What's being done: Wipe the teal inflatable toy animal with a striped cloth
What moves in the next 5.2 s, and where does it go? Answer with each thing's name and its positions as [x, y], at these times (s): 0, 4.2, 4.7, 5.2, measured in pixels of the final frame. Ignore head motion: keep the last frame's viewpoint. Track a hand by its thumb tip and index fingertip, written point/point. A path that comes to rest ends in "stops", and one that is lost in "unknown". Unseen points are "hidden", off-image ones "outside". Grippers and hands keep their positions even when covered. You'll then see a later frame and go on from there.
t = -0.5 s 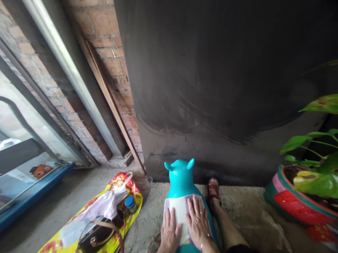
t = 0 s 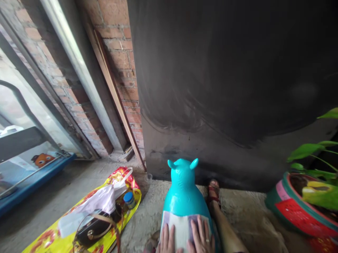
white cloth with purple stripes: [184, 233] [176, 238] [176, 222] [179, 241]
right hand: [198, 189]/[197, 179] outside/[163, 247] [170, 249]/[165, 231] outside/[182, 238]

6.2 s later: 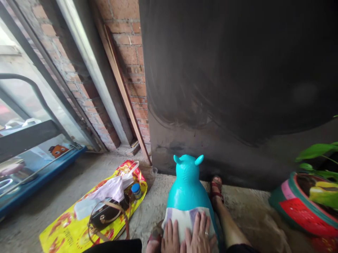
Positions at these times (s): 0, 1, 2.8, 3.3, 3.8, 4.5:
white cloth with purple stripes: [187, 226] [191, 223] [197, 204] [198, 213] [191, 200] [188, 229]
left hand: [179, 236]/[175, 221] [187, 240]/[183, 219] [192, 214]/[197, 204] [187, 223]/[194, 209] [183, 208]/[181, 196] [175, 237]/[175, 222]
right hand: [191, 227]/[198, 214] [200, 225]/[207, 216] [201, 191]/[199, 185] [202, 201]/[206, 197] [196, 201]/[200, 190] [190, 243]/[197, 226]

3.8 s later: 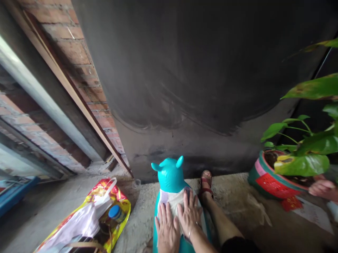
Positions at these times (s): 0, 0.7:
white cloth with purple stripes: [178, 207] [179, 240]
left hand: [171, 219]/[167, 206] outside/[164, 239]
right hand: [183, 206]/[186, 193] outside/[187, 233]

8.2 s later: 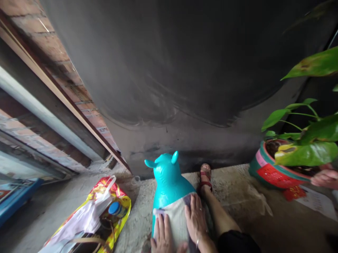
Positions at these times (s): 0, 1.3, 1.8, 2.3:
white cloth with purple stripes: [178, 221] [178, 217] [176, 215] [178, 233]
left hand: [180, 237]/[165, 218] [182, 238]/[168, 213] [180, 234]/[164, 211] outside/[162, 236]
right hand: [185, 193]/[189, 185] [188, 217]/[192, 207] [184, 219]/[189, 206] [187, 251]/[188, 229]

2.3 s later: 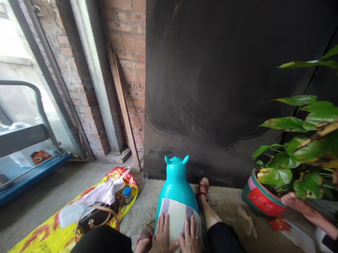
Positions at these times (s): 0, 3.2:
white cloth with purple stripes: [178, 219] [174, 198]
left hand: [178, 241]/[166, 217] [175, 191]/[163, 190]
right hand: [182, 235]/[185, 220] [172, 211]/[173, 199]

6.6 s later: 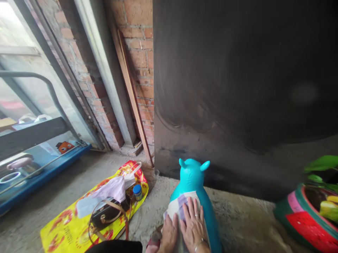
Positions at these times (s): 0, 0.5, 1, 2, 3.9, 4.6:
white cloth with purple stripes: [183, 214] [186, 233] [188, 212] [192, 201] [196, 245] [190, 220]
left hand: [173, 217]/[167, 215] [182, 242]/[172, 228] unknown

